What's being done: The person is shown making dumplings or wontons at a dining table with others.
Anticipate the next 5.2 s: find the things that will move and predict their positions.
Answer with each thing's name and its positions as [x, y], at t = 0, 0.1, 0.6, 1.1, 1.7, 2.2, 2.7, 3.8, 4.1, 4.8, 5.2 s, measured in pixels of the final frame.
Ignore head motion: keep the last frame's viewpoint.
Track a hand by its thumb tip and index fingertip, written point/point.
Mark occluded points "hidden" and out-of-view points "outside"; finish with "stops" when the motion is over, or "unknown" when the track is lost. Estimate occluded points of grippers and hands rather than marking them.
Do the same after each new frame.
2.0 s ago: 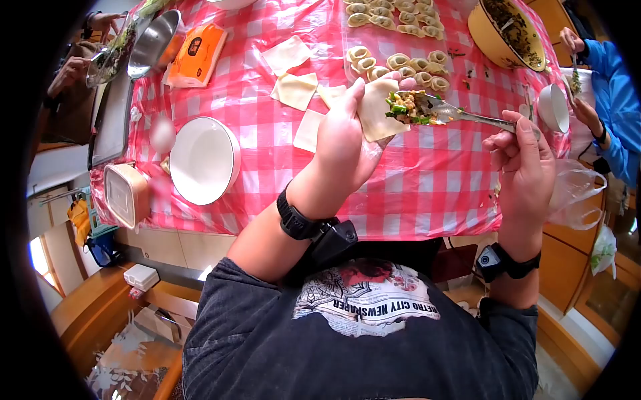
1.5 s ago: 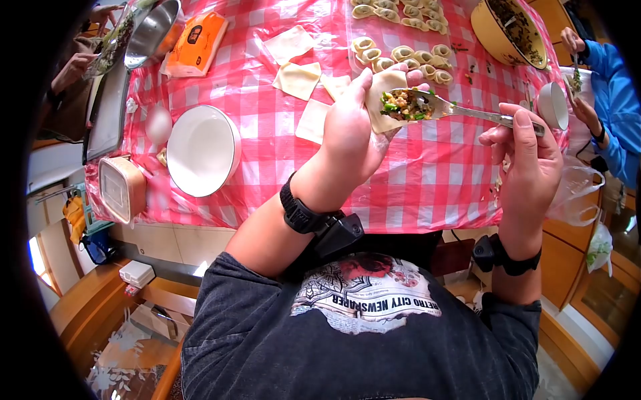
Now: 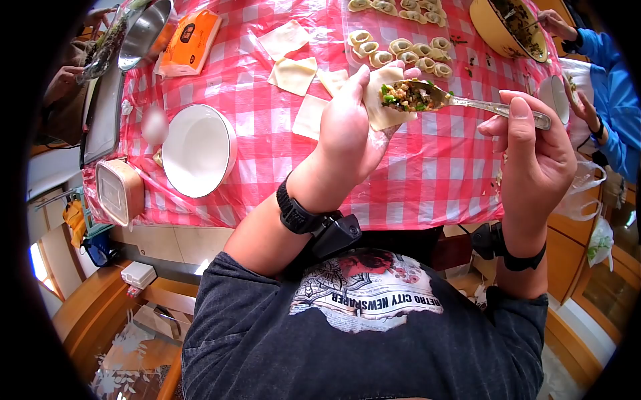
metal spoon: [463, 102] [463, 102] [460, 104] [456, 106] [450, 106] [456, 105] [464, 100] [471, 111] [465, 115] [456, 110] [454, 108]
right hand: [516, 102]/[504, 90] [516, 103]/[504, 91] [507, 110]/[501, 95] [495, 119]/[496, 104] [487, 128]/[493, 114] [493, 123]/[500, 110] [510, 125]/[509, 107] [524, 139]/[526, 122] [512, 143]/[514, 126] [520, 135]/[514, 116] [497, 127]/[499, 111]

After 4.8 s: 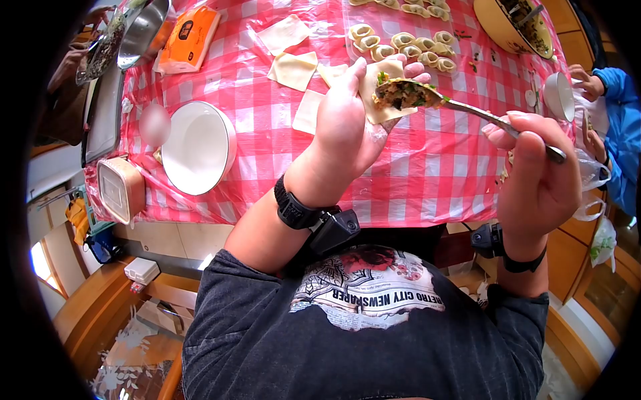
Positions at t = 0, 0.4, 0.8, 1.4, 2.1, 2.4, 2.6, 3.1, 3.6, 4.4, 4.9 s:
metal spoon: [460, 106] [458, 104] [470, 83] [461, 96] [470, 101] [464, 104] [464, 100] [460, 98] [454, 103] [439, 119] [458, 105]
right hand: [527, 134]/[520, 113] [503, 125]/[505, 108] [520, 111]/[518, 95] [497, 127]/[505, 115] [512, 133]/[519, 121] [496, 131]/[507, 119] [496, 125]/[507, 116] [492, 120]/[504, 110] [485, 117]/[497, 106] [478, 150]/[488, 132] [494, 141]/[515, 128]

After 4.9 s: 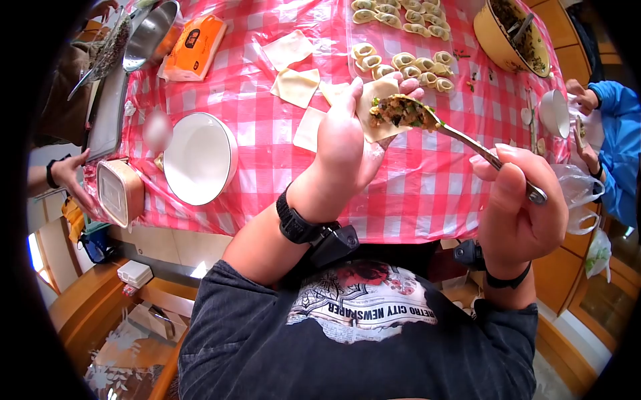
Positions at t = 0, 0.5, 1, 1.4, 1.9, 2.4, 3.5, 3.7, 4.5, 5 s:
square wonton wrapper: [382, 110] [381, 109] [383, 110] [383, 109] [383, 112] [383, 111] [415, 144] [422, 169] [396, 205] [400, 204]
metal spoon: [453, 133] [435, 139] [453, 131] [437, 133] [554, 93] [554, 59] [557, 88] stops
left hand: [355, 80]/[401, 73] [355, 79]/[400, 74] [354, 80]/[400, 74] [356, 80]/[401, 74] [358, 77]/[404, 74] [358, 77]/[403, 73] [401, 99]/[454, 107] [401, 119]/[462, 128] [370, 154]/[432, 158] [374, 160]/[433, 159]
right hand: [486, 165]/[507, 153] [464, 168]/[478, 156] [492, 166]/[506, 150] [466, 166]/[480, 154] [591, 129]/[583, 110] [571, 63]/[567, 57] [444, 195]/[467, 171] [444, 203]/[461, 197] [420, 225]/[434, 226] [424, 217]/[439, 215]

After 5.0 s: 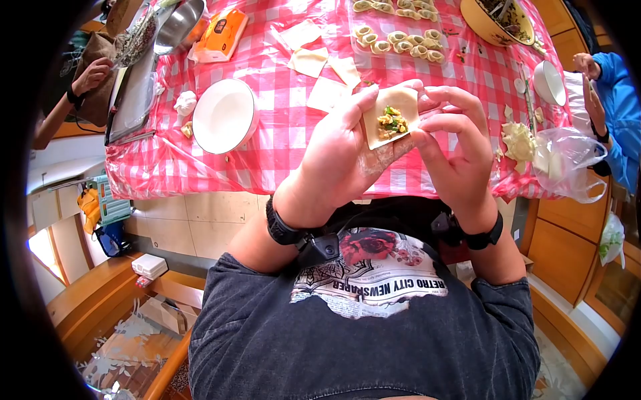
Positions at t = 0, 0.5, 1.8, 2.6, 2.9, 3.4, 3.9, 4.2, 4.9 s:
square wonton wrapper: [391, 118] [394, 110] [396, 101] [404, 89] [400, 97] [401, 106] [403, 109] [404, 109] [396, 107]
left hand: [366, 85]/[414, 83] [371, 85]/[414, 85] [382, 87]/[421, 82] [380, 84]/[414, 88] [403, 95]/[410, 93] [394, 96]/[403, 102] [387, 94]/[399, 101] [386, 94]/[399, 100] [394, 98]/[398, 97]
right hand: [414, 131]/[423, 121] [416, 112]/[423, 105] [421, 91]/[432, 80] [430, 86]/[433, 86] [428, 95]/[433, 93] [425, 105]/[431, 102] [426, 106]/[430, 103] [426, 103]/[429, 100] [416, 105]/[411, 100]

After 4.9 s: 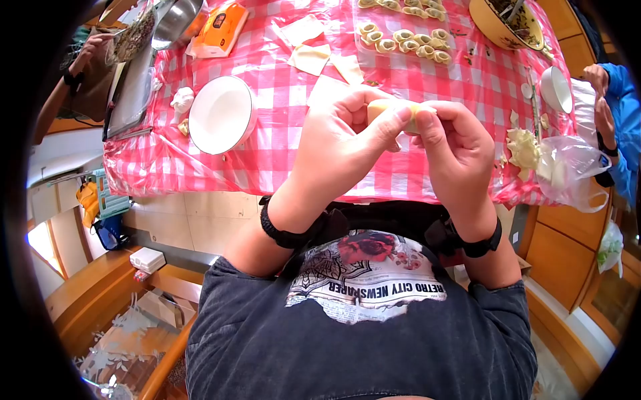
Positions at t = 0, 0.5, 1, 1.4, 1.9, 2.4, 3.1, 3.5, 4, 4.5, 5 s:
square wonton wrapper: [401, 114] [403, 114] [403, 109] [403, 107] [394, 111] [421, 60] [394, 31] [392, 42] [393, 47] stops
left hand: [400, 106]/[403, 103] [391, 105]/[399, 107] [383, 102]/[390, 97] [382, 103]/[385, 108] [376, 111]/[377, 115] [356, 39]/[375, 38] [381, 18]/[383, 27] [386, 35]/[386, 40] [391, 42]/[389, 41] [389, 40]/[389, 38] [384, 39]/[383, 42]
right hand: [422, 114]/[417, 107] [419, 114]/[413, 110] [423, 109]/[415, 102] [425, 110]/[419, 100] [424, 111]/[417, 105] [446, 62]/[433, 59] [409, 26]/[400, 31] [407, 37]/[398, 40] [404, 44]/[398, 40] [405, 44]/[399, 41] [413, 38]/[403, 38]

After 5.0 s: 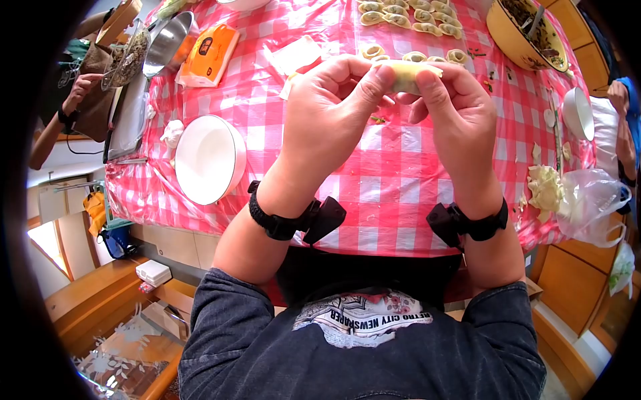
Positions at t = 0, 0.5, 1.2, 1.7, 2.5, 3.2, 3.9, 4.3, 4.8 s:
square wonton wrapper: [406, 77] [405, 68] [411, 62] [408, 62] [404, 73] [400, 82] [407, 84] [409, 81] [412, 78]
left hand: [388, 70]/[388, 72] [382, 64]/[384, 65] [383, 62]/[391, 72] [386, 68]/[387, 70] [404, 82]/[392, 64] [399, 80]/[400, 72] [398, 78]/[400, 75] [399, 73]/[396, 74] [398, 78]/[396, 86]
right hand: [428, 69]/[415, 67] [430, 69]/[418, 66] [436, 68]/[421, 73] [434, 69]/[418, 72] [427, 76]/[417, 67] [421, 83]/[413, 75] [419, 79]/[410, 71] [424, 78]/[414, 67] [430, 76]/[419, 66]

